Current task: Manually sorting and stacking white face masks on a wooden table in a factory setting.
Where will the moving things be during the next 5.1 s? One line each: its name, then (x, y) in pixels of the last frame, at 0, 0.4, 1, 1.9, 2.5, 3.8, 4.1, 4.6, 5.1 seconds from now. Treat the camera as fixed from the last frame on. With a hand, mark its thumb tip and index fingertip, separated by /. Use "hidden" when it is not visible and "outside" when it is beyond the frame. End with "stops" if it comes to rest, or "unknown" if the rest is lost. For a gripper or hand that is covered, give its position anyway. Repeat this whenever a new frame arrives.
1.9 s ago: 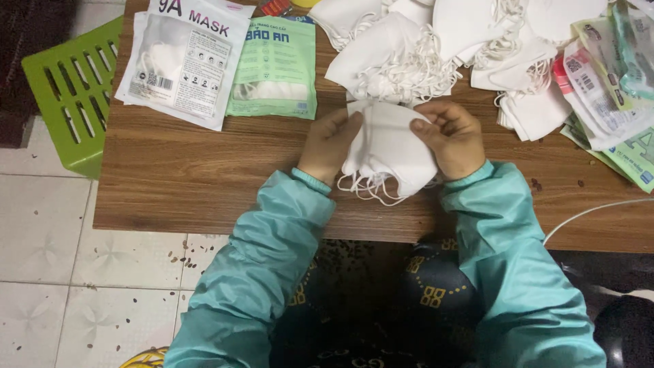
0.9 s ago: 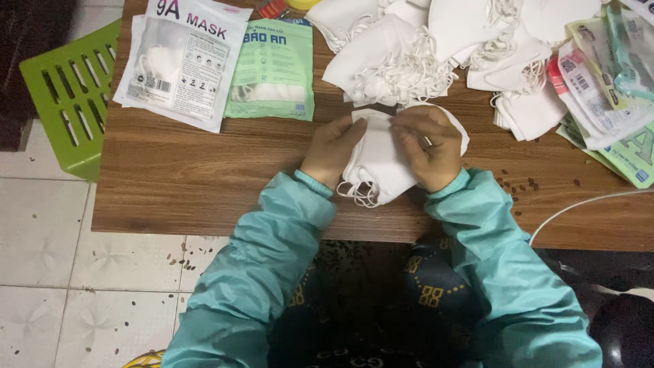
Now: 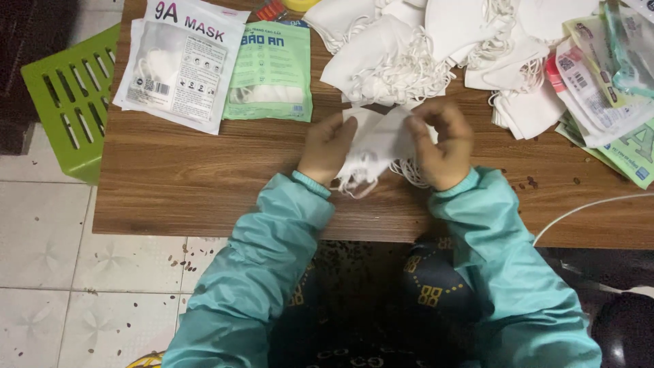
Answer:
stack of white face masks: (358, 149) (371, 172) (365, 155) (356, 144) (371, 159) (365, 149) (360, 141) stops
white face mask: (390, 139) (386, 169) (369, 152) hidden hidden hidden hidden hidden hidden
white face mask: hidden (436, 117) (421, 137) (403, 146) (381, 155) (367, 144) (362, 137) (360, 135) (357, 138)
white face mask: hidden hidden hidden hidden (438, 114) (419, 132) (421, 131) (422, 127) (417, 142)
left hand: (353, 119)/(362, 117) (369, 127)/(377, 132) (350, 127)/(349, 111) (347, 120)/(351, 107) (366, 131)/(367, 115) (353, 119)/(352, 103) (342, 116)/(337, 101) (336, 115)/(335, 96) (345, 120)/(343, 103)
right hand: (411, 118)/(413, 112) (385, 141)/(386, 129) (424, 120)/(434, 106) (410, 121)/(417, 110) (397, 124)/(394, 122) (428, 119)/(433, 108) (434, 107)/(441, 96) (449, 100)/(457, 93) (435, 106)/(440, 98)

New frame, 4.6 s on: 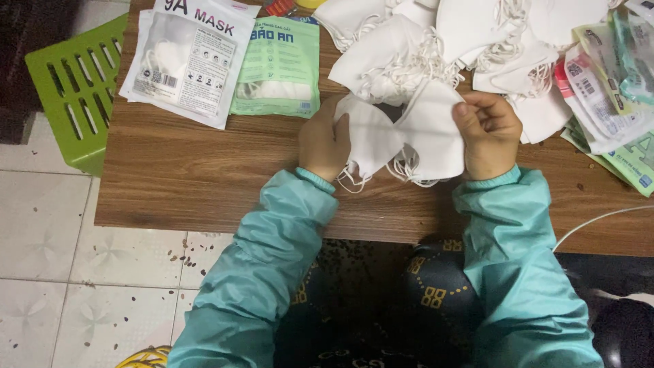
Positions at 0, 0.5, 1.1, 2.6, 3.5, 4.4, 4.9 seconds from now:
stack of white face masks: (366, 139) (363, 142) (374, 163) (383, 172) (384, 171) (382, 163) (382, 163)
white face mask: (431, 129) (427, 144) (392, 155) (392, 169) (392, 168) hidden hidden
left hand: (345, 114)/(344, 95) (354, 120)/(352, 103) (369, 115)/(379, 114) (382, 127)/(381, 133) (379, 127)/(384, 132) (377, 141)/(382, 124) (376, 141)/(380, 129)
right hand: (459, 103)/(466, 96) (446, 109)/(451, 100) (408, 125)/(413, 115) (390, 143)/(399, 129) (389, 148)/(401, 123) (510, 190)/(514, 187) (437, 203)/(453, 192)

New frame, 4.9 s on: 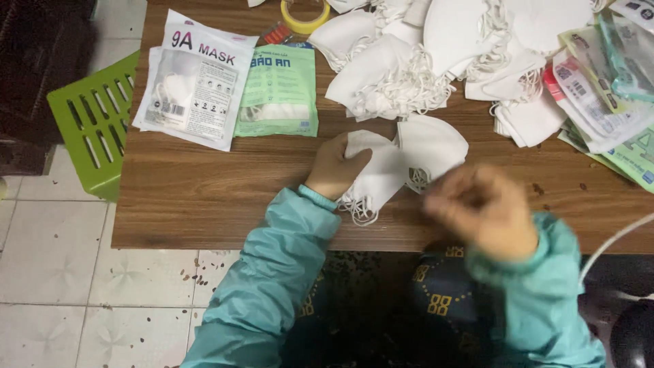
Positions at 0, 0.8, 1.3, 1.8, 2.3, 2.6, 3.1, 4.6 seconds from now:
stack of white face masks: (375, 172) (362, 169) (359, 172) (355, 166) (353, 177) (358, 176) (337, 139) (362, 173)
white face mask: (433, 144) (433, 144) (423, 139) (419, 144) (397, 153) (373, 157) hidden hidden
white face mask: hidden hidden hidden hidden hidden (432, 136) (432, 136) (410, 144)
left hand: (368, 151)/(372, 140) (350, 146)/(363, 138) (354, 146)/(361, 139) (351, 141)/(355, 134) (351, 128)/(355, 132) (357, 135)/(360, 136) (310, 110)/(319, 114) (349, 141)/(350, 140)
right hand: (427, 207)/(441, 195) (420, 144)/(435, 111) (421, 148)/(432, 112) (430, 127)/(431, 118) (391, 135)/(394, 126) (370, 142)/(370, 131) (340, 195)/(355, 136) (429, 128)/(428, 121)

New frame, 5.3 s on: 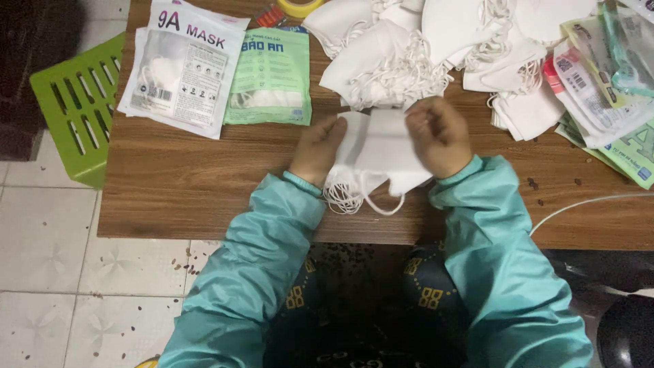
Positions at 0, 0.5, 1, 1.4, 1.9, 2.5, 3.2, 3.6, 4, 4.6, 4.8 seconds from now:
stack of white face masks: (349, 162) (359, 169) (360, 159) (360, 160) (352, 160) (365, 169) (365, 160) (363, 160) (352, 160) (361, 167) (361, 167)
white face mask: (393, 151) (377, 158) (363, 152) (363, 152) hidden hidden hidden hidden hidden hidden hidden
white face mask: hidden (442, 127) (413, 134) (411, 133) (401, 144) (378, 164) (370, 154) (367, 153) hidden hidden hidden
white face mask: hidden hidden hidden hidden hidden (439, 124) (420, 133) (419, 136) (401, 143) (378, 158) (376, 158)
left hand: (343, 121)/(352, 119) (356, 127)/(370, 127) (341, 122)/(352, 123) (344, 123)/(355, 125) (342, 118)/(350, 115) (361, 128)/(371, 126) (352, 127)/(358, 122) (345, 125)/(352, 122) (342, 122)/(349, 120) (358, 125)/(367, 122) (358, 128)/(363, 123)
right hand: (409, 115)/(407, 112) (390, 127)/(386, 120) (420, 139)/(436, 108) (416, 140)/(425, 106) (408, 120)/(412, 113) (377, 140)/(378, 137) (417, 139)/(435, 107) (433, 116)/(435, 109) (411, 116)/(420, 106) (381, 135)/(384, 128) (387, 130)/(387, 124)

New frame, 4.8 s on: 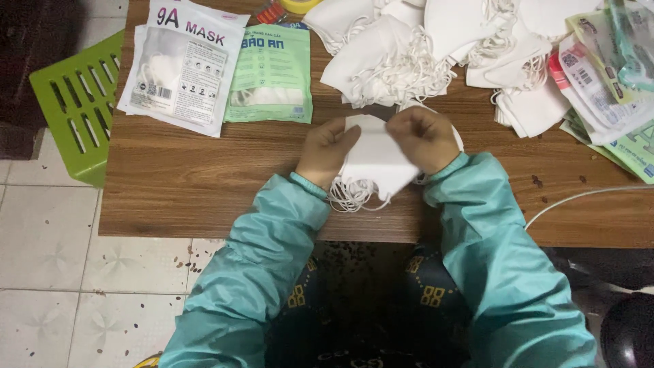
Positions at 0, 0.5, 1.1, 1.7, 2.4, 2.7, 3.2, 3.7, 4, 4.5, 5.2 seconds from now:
white face mask: hidden (421, 130) (419, 132) (387, 157) (373, 156) (370, 156) hidden hidden hidden hidden hidden
white face mask: hidden hidden hidden hidden (417, 132) (417, 132) (421, 121) (385, 162) (372, 165) (373, 166) hidden
white face mask: hidden hidden hidden hidden hidden hidden hidden hidden (437, 124) (437, 124) (388, 171)
left hand: (359, 126)/(365, 121) (358, 126)/(362, 122) (355, 125)/(359, 121) (354, 124)/(360, 120) (361, 130)/(362, 123) (351, 137)/(347, 107) (344, 131)/(355, 120) (363, 130)/(372, 127) (365, 130)/(369, 134) (367, 131)/(370, 135) (360, 128)/(370, 132)
right hand: (389, 128)/(389, 121) (419, 137)/(437, 102) (432, 126)/(434, 121) (391, 125)/(392, 118) (414, 127)/(421, 108) (418, 138)/(432, 106) (442, 94)/(448, 87) (383, 132)/(386, 121) (372, 139)/(373, 125) (377, 133)/(378, 124) (392, 133)/(391, 125)

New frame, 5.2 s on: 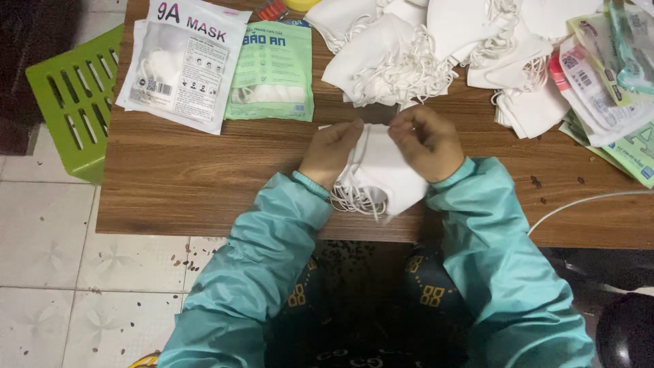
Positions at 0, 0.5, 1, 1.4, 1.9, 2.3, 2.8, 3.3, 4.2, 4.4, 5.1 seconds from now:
stack of white face masks: (363, 172) (373, 167) (373, 172) (363, 171) (369, 166) (368, 160) (362, 157) (368, 165) (369, 161) (367, 161) (362, 162)
white face mask: hidden (419, 127) (416, 131) (405, 140) (375, 158) (372, 148) hidden hidden hidden hidden hidden
white face mask: hidden hidden hidden hidden (416, 131) (417, 131) (408, 132) (380, 142) (374, 150) (370, 148) hidden
white face mask: hidden hidden hidden hidden hidden hidden hidden hidden (423, 134) (432, 134) (392, 138)
left hand: (362, 126)/(372, 130) (356, 128)/(358, 131) (356, 134)/(366, 115) (358, 131)/(365, 131) (353, 127)/(350, 140) (350, 119)/(353, 116) (345, 114)/(354, 111) (351, 117)/(362, 112) (352, 123)/(358, 124) (348, 122)/(354, 124) (346, 115)/(355, 112)
right hand: (394, 131)/(393, 123) (424, 130)/(434, 108) (429, 139)/(435, 125) (413, 139)/(417, 115) (406, 134)/(418, 119) (422, 139)/(438, 118) (418, 129)/(428, 108) (388, 144)/(393, 119) (436, 134)/(447, 122) (445, 125)/(456, 115) (415, 123)/(426, 118)

